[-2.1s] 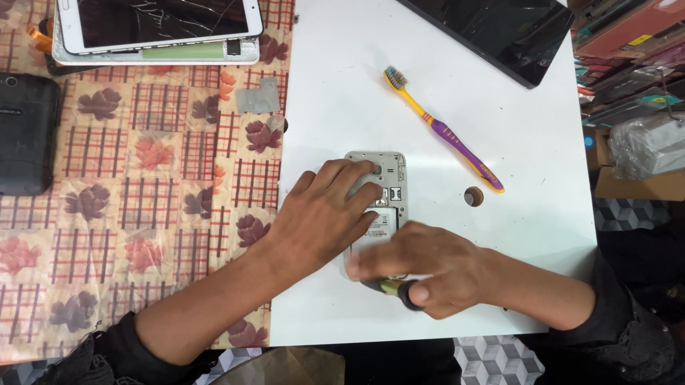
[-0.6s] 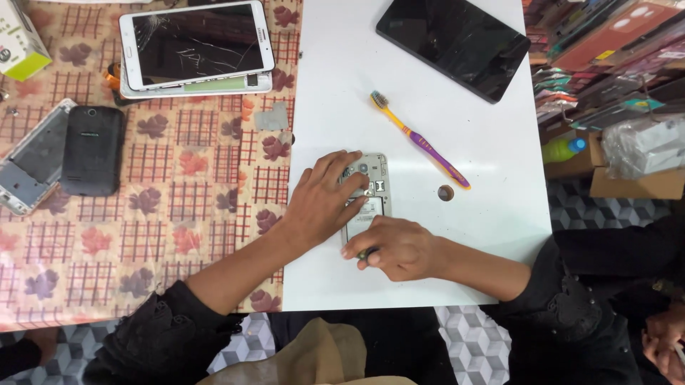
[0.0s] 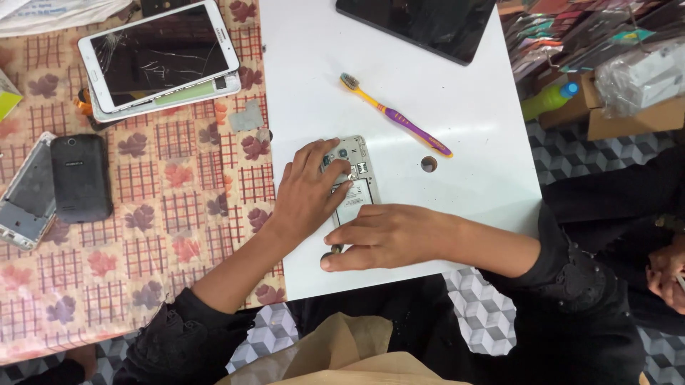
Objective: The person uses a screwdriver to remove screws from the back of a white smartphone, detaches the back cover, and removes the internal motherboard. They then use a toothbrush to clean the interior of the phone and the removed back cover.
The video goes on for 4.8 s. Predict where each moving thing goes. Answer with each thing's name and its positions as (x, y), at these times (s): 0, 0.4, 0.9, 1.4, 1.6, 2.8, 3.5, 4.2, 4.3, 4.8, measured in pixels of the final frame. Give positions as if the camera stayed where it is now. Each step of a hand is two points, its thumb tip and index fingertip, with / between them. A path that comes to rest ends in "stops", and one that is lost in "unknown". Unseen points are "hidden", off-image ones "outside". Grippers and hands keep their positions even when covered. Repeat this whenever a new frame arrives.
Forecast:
green and black screwdriver: (333, 252) (360, 228) (369, 235) (358, 231) (347, 233) (359, 241) (420, 238) stops
right hand: (351, 252)/(329, 260) (358, 241)/(370, 220) (353, 239)/(384, 219) (345, 236)/(369, 208) (340, 245)/(361, 224) (340, 253)/(376, 233) (405, 240)/(458, 232) (408, 244)/(461, 242) stops

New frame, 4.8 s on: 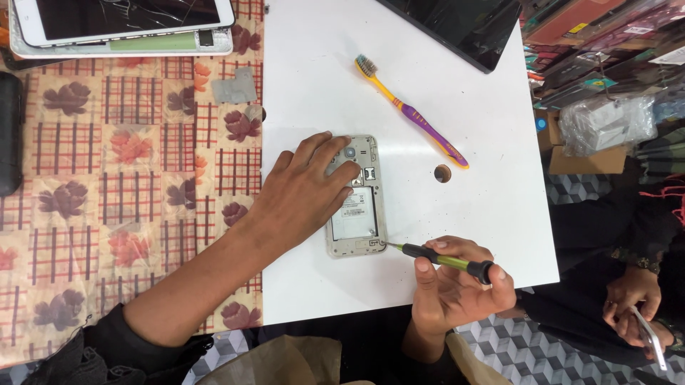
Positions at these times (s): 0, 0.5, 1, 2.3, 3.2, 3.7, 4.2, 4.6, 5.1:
green and black screwdriver: (441, 259) (442, 256) (429, 255) (435, 252) (415, 238) (428, 246) (430, 249) stops
left hand: (347, 193)/(348, 172) (358, 167)/(370, 128) (325, 245)/(326, 211) (324, 255)/(327, 231) (372, 186)/(375, 161) stops
right hand: (424, 258)/(496, 264) (420, 255)/(492, 260) (408, 252)/(473, 259) (414, 252)/(483, 255) (395, 245)/(449, 225) (415, 252)/(470, 240) (430, 256)/(476, 247) (412, 255)/(472, 251) (427, 254)/(483, 251)

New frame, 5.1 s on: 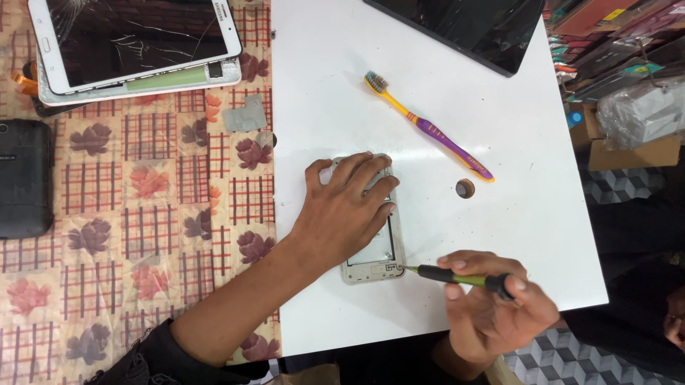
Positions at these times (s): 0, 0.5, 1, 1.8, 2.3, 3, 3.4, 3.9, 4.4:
green and black screwdriver: (458, 278) (454, 284) (458, 282) (454, 284) (494, 290) (497, 284) (448, 300) (440, 294) (438, 295)
left hand: (388, 208)/(390, 183) (387, 208)/(390, 184) (387, 209)/(389, 185) (387, 212)/(389, 188) (399, 270)/(407, 254) (396, 246)/(400, 240) (270, 161)/(283, 160) (266, 177)/(284, 176) (293, 179)/(299, 162)
right hand: (453, 282)/(515, 280) (435, 290)/(501, 290) (461, 285)/(513, 283) (439, 289)/(501, 288) (485, 287)/(577, 309) (486, 284)/(576, 308) (437, 323)/(474, 300) (429, 308)/(479, 296) (432, 305)/(478, 296)

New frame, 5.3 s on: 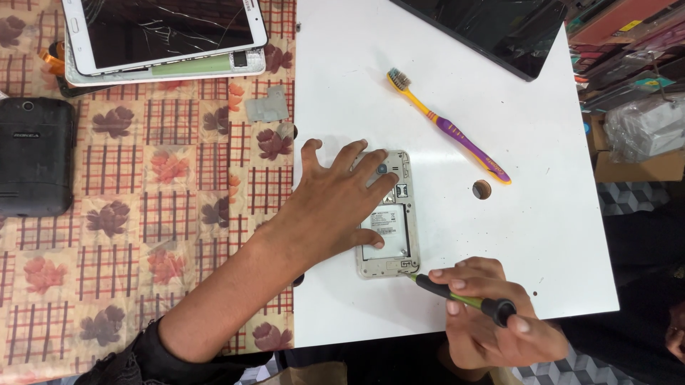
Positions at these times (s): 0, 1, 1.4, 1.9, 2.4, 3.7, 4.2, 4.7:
left hand: (375, 251)/(393, 181) (377, 249)/(393, 181) (377, 250)/(394, 181) (377, 250)/(394, 181) (378, 250)/(395, 181) (383, 268)/(409, 233) (382, 271)/(410, 226) (382, 271)/(410, 226)
right hand: (454, 304)/(503, 311) (458, 300)/(503, 311) (454, 302)/(501, 315) (438, 313)/(482, 310) (446, 306)/(510, 315) (504, 324)/(465, 297) (512, 322)/(468, 302) (448, 305)/(535, 307)

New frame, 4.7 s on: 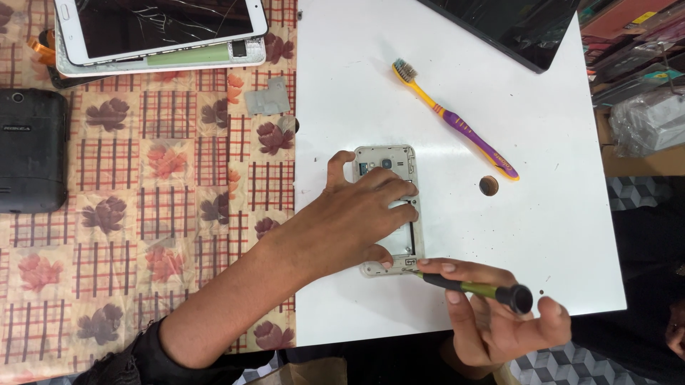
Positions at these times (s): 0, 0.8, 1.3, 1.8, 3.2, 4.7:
green and black screwdriver: (471, 287) (468, 294) (480, 301) (544, 332) (477, 292) (446, 297)
left hand: (384, 269)/(413, 223) (392, 282)/(409, 268) (395, 282)/(404, 272) (403, 267)/(389, 273) (385, 246)/(412, 184) (390, 248)/(412, 185)
right hand: (451, 304)/(543, 310) (446, 322)/(479, 298) (456, 318)/(533, 330) (546, 311)/(606, 332) (450, 294)/(531, 308) (448, 303)/(496, 302)

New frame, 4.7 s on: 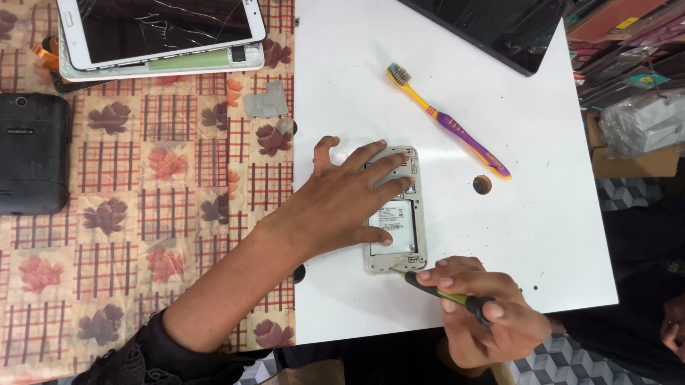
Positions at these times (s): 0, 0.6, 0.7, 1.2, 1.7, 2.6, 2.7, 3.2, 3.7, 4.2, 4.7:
right hand: (444, 298)/(489, 295) (435, 299)/(475, 290) (452, 302)/(499, 301) (429, 305)/(485, 299) (439, 314)/(492, 309) (441, 327)/(471, 301) (443, 325)/(486, 313) (438, 314)/(488, 315) (440, 314)/(438, 288) (426, 305)/(503, 298) (439, 297)/(499, 313)

